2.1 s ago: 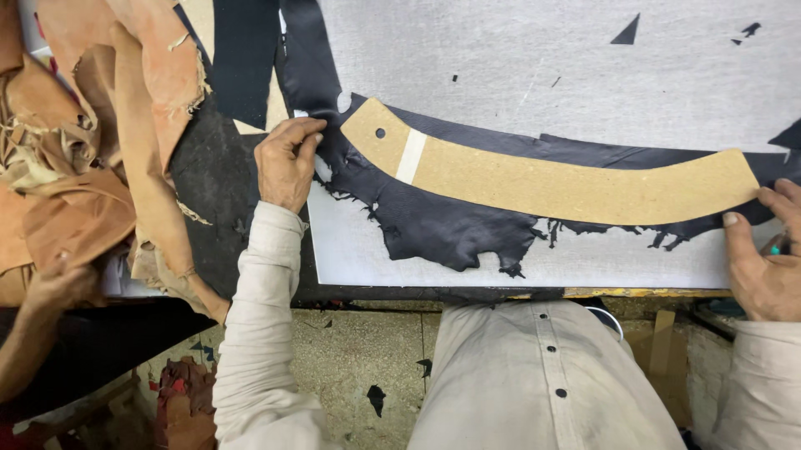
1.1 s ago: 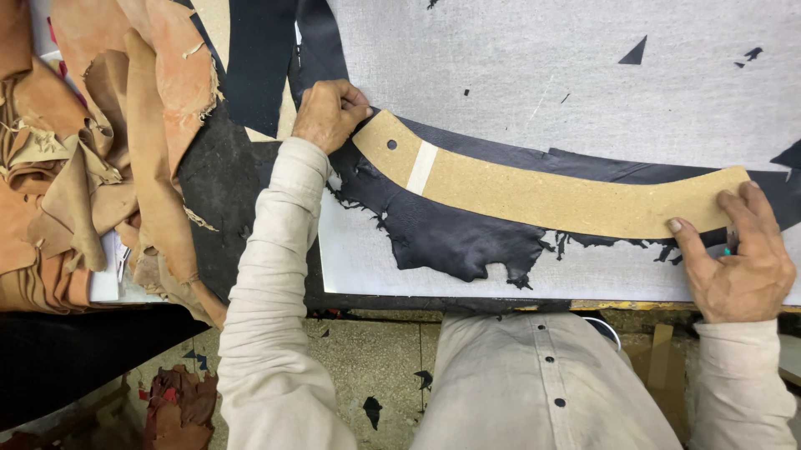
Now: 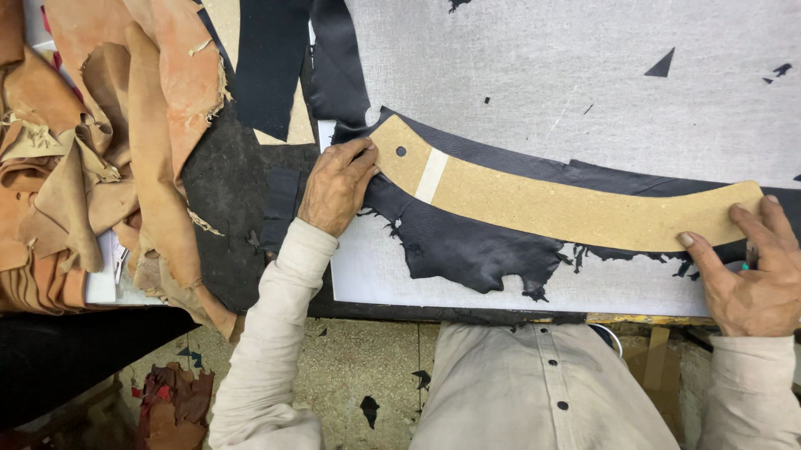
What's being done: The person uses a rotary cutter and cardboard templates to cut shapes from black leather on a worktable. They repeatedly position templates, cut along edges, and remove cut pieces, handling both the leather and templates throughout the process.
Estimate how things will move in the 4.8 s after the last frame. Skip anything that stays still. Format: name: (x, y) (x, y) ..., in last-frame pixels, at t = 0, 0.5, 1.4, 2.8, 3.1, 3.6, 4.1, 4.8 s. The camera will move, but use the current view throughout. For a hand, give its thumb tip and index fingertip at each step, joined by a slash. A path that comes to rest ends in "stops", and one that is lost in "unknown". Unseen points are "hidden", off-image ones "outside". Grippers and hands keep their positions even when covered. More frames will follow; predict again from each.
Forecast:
curved cardboard template: (561, 212) (540, 210) (534, 211) (525, 214) (523, 213) (526, 210) (538, 211) (538, 208)
teal-handled cutter: (746, 264) (771, 275) (768, 276) (796, 213) outside (796, 191) (753, 274) (762, 268)
long ragged black leather piece: (457, 247) (457, 247) (457, 247) (449, 237) (451, 236) (452, 237) (487, 257) (487, 257)
left hand: (377, 167)/(376, 147) (369, 167)/(369, 152) (367, 169)/(366, 149) (648, 259)/(695, 244) (655, 259)/(702, 244) (655, 255)/(705, 241) (428, 184)/(414, 155) (385, 186)/(373, 150)
right hand: (684, 243)/(737, 219) (733, 246)/(761, 222) (740, 247)/(755, 227) (764, 206)/(788, 209) (767, 196)/(796, 188) (764, 183)/(787, 182) (714, 253)/(742, 224) (721, 246)/(752, 215)

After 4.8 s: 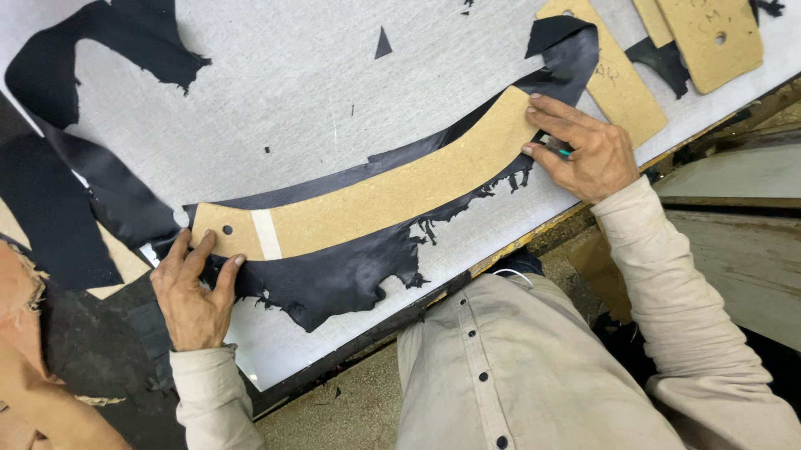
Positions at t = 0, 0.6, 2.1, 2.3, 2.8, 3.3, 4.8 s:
curved cardboard template: (376, 204) (386, 196) (398, 184) (393, 189) (394, 195) (374, 206) (368, 219)
teal-handled cutter: (562, 151) (565, 147) (288, 180) (220, 188) (340, 172) (467, 156) (512, 97)
left hand: (242, 260)/(211, 237) (245, 256)/(209, 235) (349, 230)/(241, 219) (353, 228)/(248, 217) (347, 235)/(248, 223) (392, 235)/(320, 207) (489, 182)/(511, 133)
right hand: (527, 150)/(530, 114) (533, 148)/(538, 115) (311, 192)/(301, 177) (244, 196)/(223, 178) (317, 220)/(294, 198) (401, 188)/(377, 171) (536, 120)/(524, 91)

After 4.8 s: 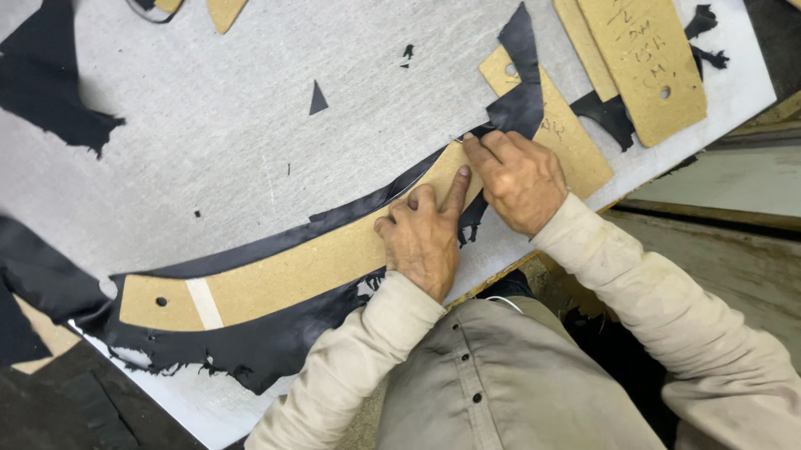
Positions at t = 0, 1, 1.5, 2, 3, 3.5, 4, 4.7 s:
curved cardboard template: (319, 265) (331, 247) (329, 253) (335, 252) (373, 222) (372, 229) (376, 248) (309, 258)
teal-handled cutter: (461, 140) (236, 213) (140, 196) (185, 147) (234, 258) (254, 304) (341, 280) (463, 246)
left hand: (444, 220)/(464, 172) (268, 278)/(187, 268) (291, 276)/(216, 268) (296, 281)/(210, 275) (245, 244)/(237, 209) (244, 250)/(248, 226) (340, 256)/(389, 220) (401, 246)/(455, 187)
right hand: (486, 163)/(472, 136) (262, 213)/(242, 209) (169, 272)/(144, 283) (192, 216)/(171, 227) (192, 304)/(189, 295) (279, 315)/(249, 298) (306, 336)/(304, 330) (408, 289)/(395, 276)

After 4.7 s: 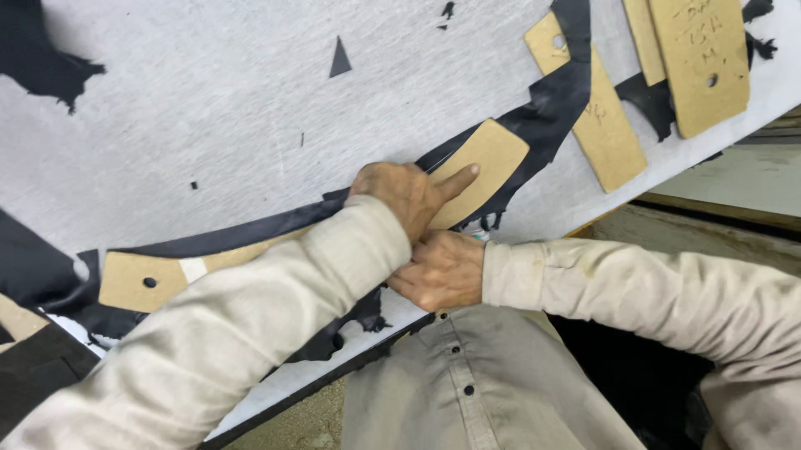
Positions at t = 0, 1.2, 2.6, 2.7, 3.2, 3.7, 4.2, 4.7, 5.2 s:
curved cardboard template: (307, 238) (340, 300) (338, 297) (338, 297) (338, 297) (338, 297) (349, 290) (354, 286) (437, 138)
teal-handled cutter: (476, 233) (519, 155) (455, 205) (483, 225) (518, 194) (488, 176) (409, 276) (446, 282) (511, 129)
curved black leather panel: hidden (342, 215) (378, 189) (379, 199) (477, 155) (404, 246) outside outside outside
thin black leather strip: hidden (334, 183) (384, 152) (321, 126) (199, 119) stops
left hand: (408, 229)/(468, 169) (332, 302)/(266, 264) (360, 126)/(349, 119) (296, 100)/(285, 94) (416, 280)/(304, 137) (366, 314)/(357, 271) outside (206, 323)/(134, 318) (322, 301)/(257, 293)
right hand: (416, 274)/(403, 261) (494, 162)/(506, 141) (450, 204)/(436, 183) (478, 216)/(456, 194) (517, 203)/(500, 162) (430, 200)/(393, 192) (376, 271)/(362, 224) (436, 300)/(415, 238) (507, 160)/(482, 77)

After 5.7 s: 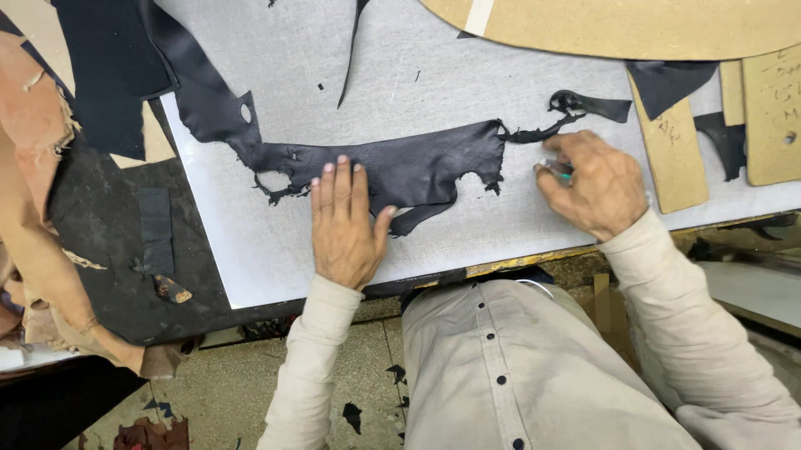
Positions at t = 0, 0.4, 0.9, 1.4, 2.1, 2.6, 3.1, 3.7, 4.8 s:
teal-handled cutter: (562, 175) (558, 169) (401, 198) (633, 171) (372, 195) (505, 134) (560, 241) (560, 145) (514, 264)
long ragged black leather piece: (382, 169) (347, 165) (339, 166) (347, 175) (277, 156) (290, 167) (210, 108) stops
rectangular black leather piece: hidden hidden hidden hidden (441, 163) (441, 170) (467, 165) (437, 138) (140, 181)
forked black leather scrap: hidden hidden hidden (427, 207) (427, 207) (427, 207) (427, 207) (427, 207) (465, 238)
left hand: (398, 209)/(360, 166) (450, 228)/(433, 178) (394, 226)/(358, 173) (391, 233)/(356, 181) (337, 173)/(333, 159) (397, 168)/(395, 155) (434, 175)/(427, 160) (418, 153)/(408, 113) (125, 160)/(132, 162)
right hand: (549, 163)/(560, 139) (545, 175)/(542, 153) (403, 211)/(386, 195) (539, 183)/(529, 170) (379, 228)/(377, 196) (508, 158)/(512, 141) (549, 245)/(557, 230) (488, 168)/(473, 157) (473, 263)/(477, 257)

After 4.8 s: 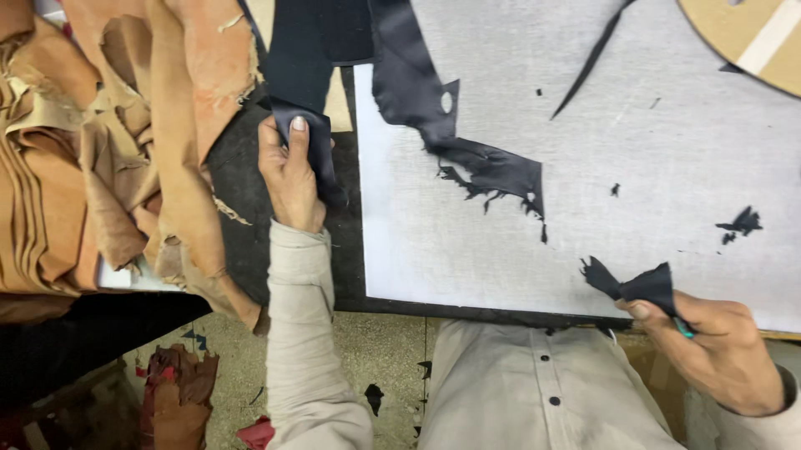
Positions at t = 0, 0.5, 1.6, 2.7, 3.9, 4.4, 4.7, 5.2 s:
teal-handled cutter: (683, 328) (771, 329) outside (734, 256) (796, 285) outside outside outside
long ragged black leather piece: (413, 87) (413, 87) (413, 87) (412, 85) (568, 159) (727, 157) (476, 65) (584, 175)
rectangular black leather piece: (310, 148) (304, 192) stops
forked black leather scrap: (632, 285) (705, 278) (619, 263) hidden hidden hidden hidden hidden
left hand: (305, 124)/(307, 126) (294, 224)/(253, 204) (593, 276)/(597, 269) (475, 169)/(473, 151) (376, 85)/(412, 50) (550, 5)/outside outside (410, 213)/(367, 185)
right hand: (630, 312)/(629, 304) (694, 293)/(677, 297) outside (679, 246)/(696, 221) (730, 277)/(724, 263) outside outside/(797, 184) (762, 208)/(767, 204)

